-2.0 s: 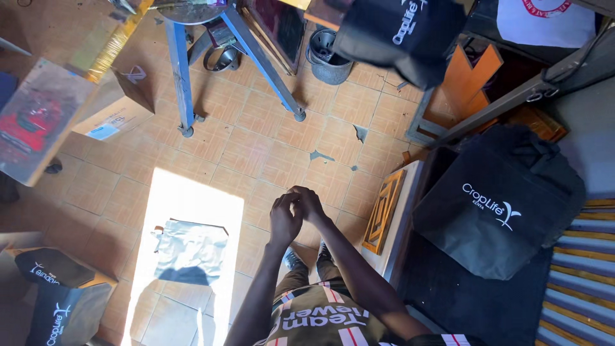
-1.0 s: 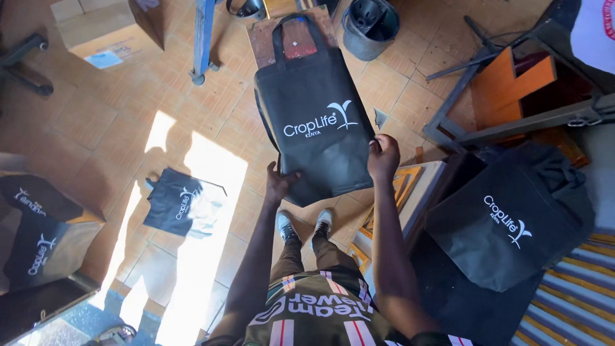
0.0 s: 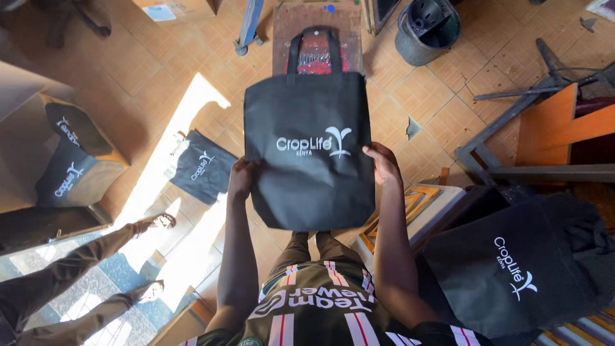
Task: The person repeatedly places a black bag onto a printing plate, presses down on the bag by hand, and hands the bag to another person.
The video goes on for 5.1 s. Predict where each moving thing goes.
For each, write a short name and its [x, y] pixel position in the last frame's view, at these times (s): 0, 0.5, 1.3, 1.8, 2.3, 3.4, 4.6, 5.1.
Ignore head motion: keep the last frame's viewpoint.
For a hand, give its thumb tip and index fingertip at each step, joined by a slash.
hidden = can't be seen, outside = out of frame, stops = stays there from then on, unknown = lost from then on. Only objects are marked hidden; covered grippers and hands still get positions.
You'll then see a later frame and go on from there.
black CropLife tote bag: [309, 149] [298, 156] [108, 266] outside outside hidden hidden hidden
red-stained printing plate with blue marks: [317, 46] [317, 46] [317, 46] [317, 46] [317, 46] [317, 46] [317, 46] [298, 62]
left hand: [258, 161]/[257, 158] [249, 160]/[246, 151] [122, 274]/[122, 273] outside outside [238, 187]/[239, 183] [260, 129]/[264, 126] [284, 135]/[284, 124]
right hand: [365, 145]/[366, 144] [359, 141]/[359, 141] [196, 193]/[190, 187] [22, 266]/[26, 263] [66, 256]/[69, 256] [272, 161]/[272, 161] [294, 145]/[293, 144] [327, 129]/[331, 123]

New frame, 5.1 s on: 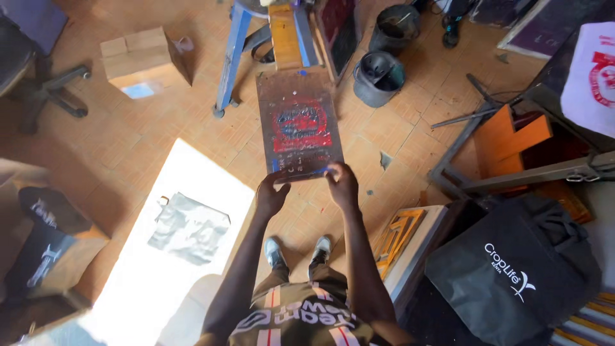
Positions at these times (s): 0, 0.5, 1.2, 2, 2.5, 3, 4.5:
black CropLife tote bag: hidden hidden hidden [427, 118] [328, 163] [291, 182] [237, 234]
red-stained printing plate with blue marks: [300, 123] [300, 122] [231, 123] [231, 123] hidden hidden hidden
left hand: [288, 185]/[285, 175] [292, 193]/[290, 181] [274, 197]/[269, 184] [319, 208]/[318, 193] [303, 197]/[278, 191] [254, 197]/[249, 200] [205, 265]/[195, 258]
right hand: [326, 174]/[328, 168] [329, 173]/[337, 161] [278, 188]/[278, 181] [319, 199]/[315, 194] [379, 174]/[384, 167] [341, 206]/[343, 199] [305, 222]/[305, 221]

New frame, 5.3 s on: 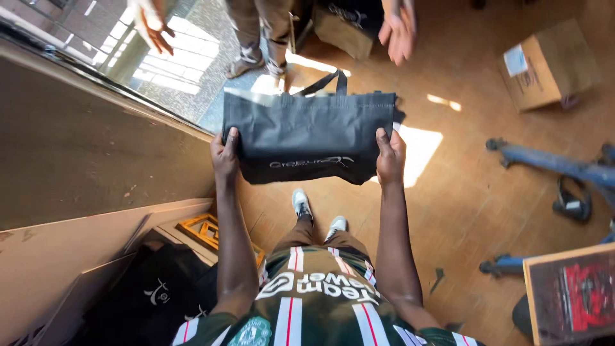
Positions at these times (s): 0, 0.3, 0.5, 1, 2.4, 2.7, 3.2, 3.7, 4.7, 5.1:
black CropLife tote bag: [307, 136] [277, 117] [272, 117] [244, 60] hidden hidden hidden hidden hidden hidden
red-stained wooden printing plate: [577, 298] [577, 298] [577, 298] [577, 298] [577, 298] [577, 298] [588, 294] [597, 247] hidden hidden
left hand: [233, 128]/[237, 135] [205, 108]/[210, 117] [204, 108]/[207, 114] [216, 136]/[220, 139] [504, 315]/[512, 320] [527, 311]/[531, 316] [530, 305]/[547, 295] [528, 321]/[542, 321] outside [508, 307]/[502, 268]
right hand: [382, 130]/[375, 131] [345, 81]/[342, 82] [336, 80]/[337, 86] [322, 106]/[326, 104] [530, 331]/[529, 329] [542, 327]/[540, 324] [538, 335]/outside [527, 310]/[534, 308] outside outside

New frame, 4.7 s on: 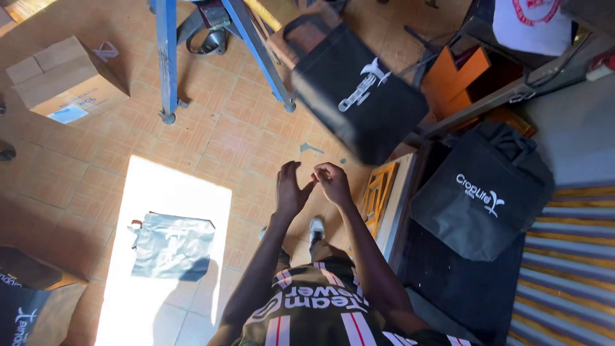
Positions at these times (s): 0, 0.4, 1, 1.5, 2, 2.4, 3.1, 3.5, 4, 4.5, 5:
black CropLife tote bag: [359, 92] [300, 135] [295, 153] [299, 166] [295, 181] [294, 177] outside outside outside outside outside
left hand: [313, 183]/[300, 164] [281, 171]/[251, 171] [273, 192]/[266, 186] [262, 192]/[255, 188] [249, 196]/[244, 190] [249, 216]/[243, 207] outside outside outside outside [177, 339]/[179, 334]
right hand: [315, 173]/[312, 170] [350, 154]/[346, 149] [340, 147]/[343, 149] [342, 155]/[342, 144] [332, 158]/[331, 153] [343, 179]/[339, 163] [185, 257]/[176, 251] outside outside outside [180, 304]/[179, 303]

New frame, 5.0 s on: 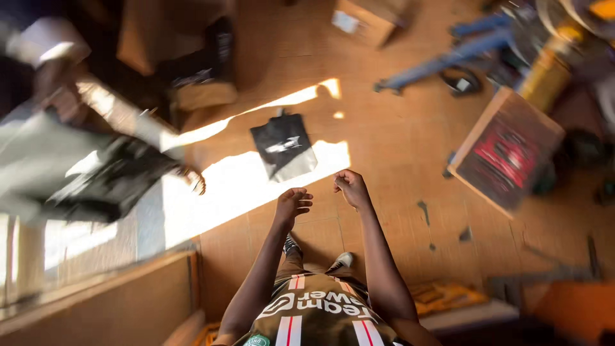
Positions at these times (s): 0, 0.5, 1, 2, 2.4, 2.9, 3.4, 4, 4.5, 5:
black CropLife tote bag: hidden hidden hidden outside [534, 207] [515, 199] [507, 200] [510, 201] [502, 213] [443, 207]
left hand: [304, 192]/[305, 192] [441, 217]/[438, 215] [473, 219]/[473, 218] [502, 237]/[501, 232] [485, 209]/[448, 193] [450, 186]/[437, 184] [441, 191]/[433, 184] [428, 189]/[423, 182] [430, 195]/[427, 190] [350, 206]/[345, 208]
right hand: [334, 179]/[333, 178] [457, 229]/[457, 226] [477, 230]/[479, 226] [522, 246]/[523, 242] [547, 247]/[554, 250] [508, 243]/[510, 242] [497, 238]/[499, 235] [499, 241]/[500, 235] [490, 234]/[491, 221] [442, 191]/[440, 176]

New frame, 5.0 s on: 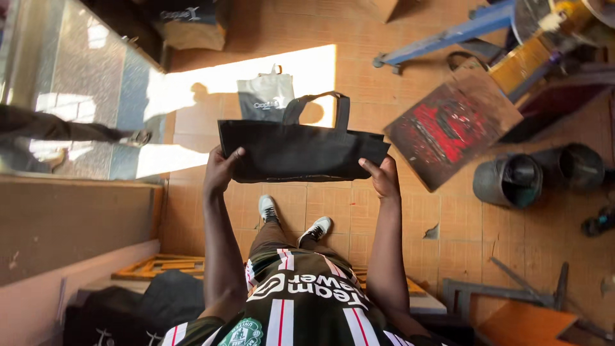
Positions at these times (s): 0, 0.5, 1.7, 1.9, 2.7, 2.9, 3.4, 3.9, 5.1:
black CropLife tote bag: [302, 152] [109, 141] outside outside hidden hidden hidden hidden hidden
black CropLife tote bag: hidden hidden hidden hidden hidden hidden hidden outside [448, 172]
left hand: [247, 149]/[243, 150] [101, 161]/[107, 164] [73, 155]/[78, 157] [102, 135]/[110, 139] [343, 163]/[330, 169] [379, 184]/[367, 185] [416, 192]/[410, 190] [438, 203]/[433, 200] [381, 150]/[377, 142]
right hand: [361, 161]/[365, 147] [220, 105]/[219, 100] [136, 94]/[137, 94] [163, 105]/[165, 104] [366, 163]/[366, 160] [398, 187]/[399, 183] [427, 202]/[429, 197] [436, 214]/[437, 209] [446, 213]/[447, 212]

